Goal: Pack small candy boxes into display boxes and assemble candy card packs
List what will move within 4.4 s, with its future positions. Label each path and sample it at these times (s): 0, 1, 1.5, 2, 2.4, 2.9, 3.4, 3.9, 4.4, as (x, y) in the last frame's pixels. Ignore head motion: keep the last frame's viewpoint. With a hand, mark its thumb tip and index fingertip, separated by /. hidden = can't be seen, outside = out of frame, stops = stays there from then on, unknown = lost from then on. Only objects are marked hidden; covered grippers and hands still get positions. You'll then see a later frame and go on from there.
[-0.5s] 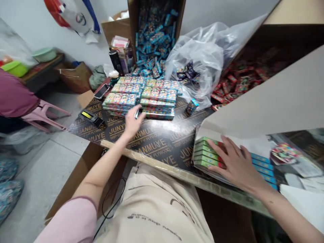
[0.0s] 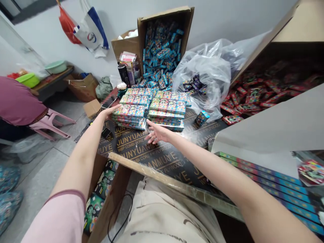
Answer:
stack of colorful candy packs: (268, 186) (268, 186) (268, 186) (268, 186) (268, 186) (251, 190) (245, 196) (235, 194) (235, 194)
stack of colorful candy packs: (130, 114) (150, 147) (166, 149) (173, 150) (202, 149) (290, 151) (259, 163) (236, 156) (233, 158)
green printed display box: (268, 169) (268, 169) (268, 169) (268, 169) (268, 169) (259, 173) (260, 175) (238, 169) (235, 169)
left hand: (123, 105)/(121, 112) (141, 153)/(132, 128) unknown
right hand: (148, 119)/(147, 129) (162, 158)/(170, 131) (169, 169)/(162, 136) (169, 165)/(161, 138) (207, 177)/(218, 125) (263, 166)/(301, 123) (240, 169)/(240, 138) (223, 167)/(217, 134) (239, 159)/(234, 141)

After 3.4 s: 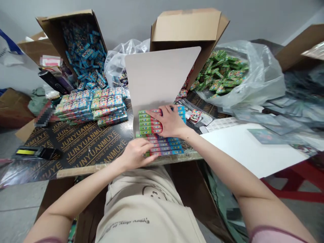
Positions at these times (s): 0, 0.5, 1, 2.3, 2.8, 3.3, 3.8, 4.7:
stack of colorful candy packs: (161, 122) (153, 122) (155, 124) (144, 122) hidden hidden hidden hidden
green printed display box: (159, 128) (156, 131) (157, 131) (146, 129) (148, 140) (147, 141) (146, 134) (146, 131)
left hand: (156, 154)/(156, 140) (140, 134)/(141, 110) (145, 127)/(144, 118) (111, 107)/(108, 101) (135, 150)/(139, 132) (136, 164)/(125, 135) (134, 153)/(129, 136) (141, 151)/(149, 139)
right hand: (154, 130)/(146, 110) (149, 133)/(139, 112) (155, 124)/(153, 113) (139, 144)/(140, 129) (193, 147)/(174, 153) (168, 163)/(171, 164) (164, 152)/(169, 158) (161, 149)/(151, 139)

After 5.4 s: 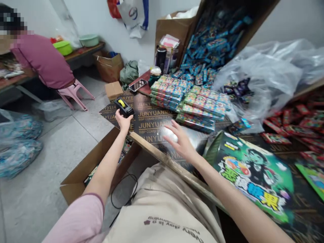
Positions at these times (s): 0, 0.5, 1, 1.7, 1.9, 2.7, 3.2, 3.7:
green printed display box: (251, 177) (251, 177) (251, 177) (251, 177) (244, 172) (233, 179) (235, 180) (236, 181)
left hand: (133, 117)/(123, 109) (131, 113)/(128, 112) (131, 113)/(128, 112) (196, 148)/(198, 146) (220, 154)/(232, 161) (214, 197)/(236, 193) (218, 198)/(237, 193) (217, 210)/(237, 192)
right hand: (163, 135)/(163, 125) (127, 108)/(128, 110) (133, 114)/(134, 117) outside outside (220, 223)/(210, 215) (223, 204)/(211, 209) (218, 211)/(218, 230)

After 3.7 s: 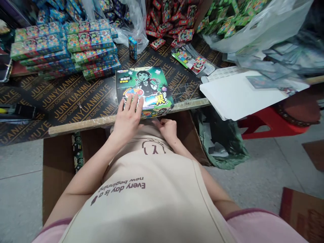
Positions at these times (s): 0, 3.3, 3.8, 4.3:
green printed display box: (246, 92) (246, 92) (284, 80) outside

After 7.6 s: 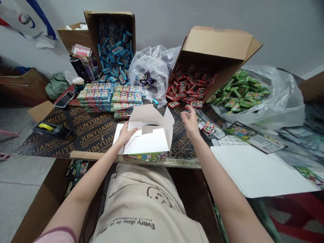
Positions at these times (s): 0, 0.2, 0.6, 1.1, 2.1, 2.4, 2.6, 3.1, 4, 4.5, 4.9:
green printed display box: (147, 137) (144, 138) (145, 139) (146, 139) (179, 129) stops
stack of colorful candy packs: (127, 103) (127, 103) (127, 103) (127, 103) (127, 103) (127, 103) (128, 103) (131, 112) (125, 137) (129, 136) (132, 133)
left hand: (138, 129)/(131, 122) (136, 129)/(127, 119) (133, 125)/(134, 127) (134, 124)/(129, 119) (153, 129)/(154, 126) (111, 107)/(113, 108) (111, 105)/(116, 110) (109, 104)/(119, 118) (117, 151)/(103, 125) (122, 155)/(113, 125) (124, 150)/(115, 117)
right hand: (181, 109)/(189, 102) (154, 125)/(163, 109) (157, 119)/(154, 123) (149, 124)/(151, 117) (177, 134)/(176, 127) (146, 101)/(146, 102) unknown

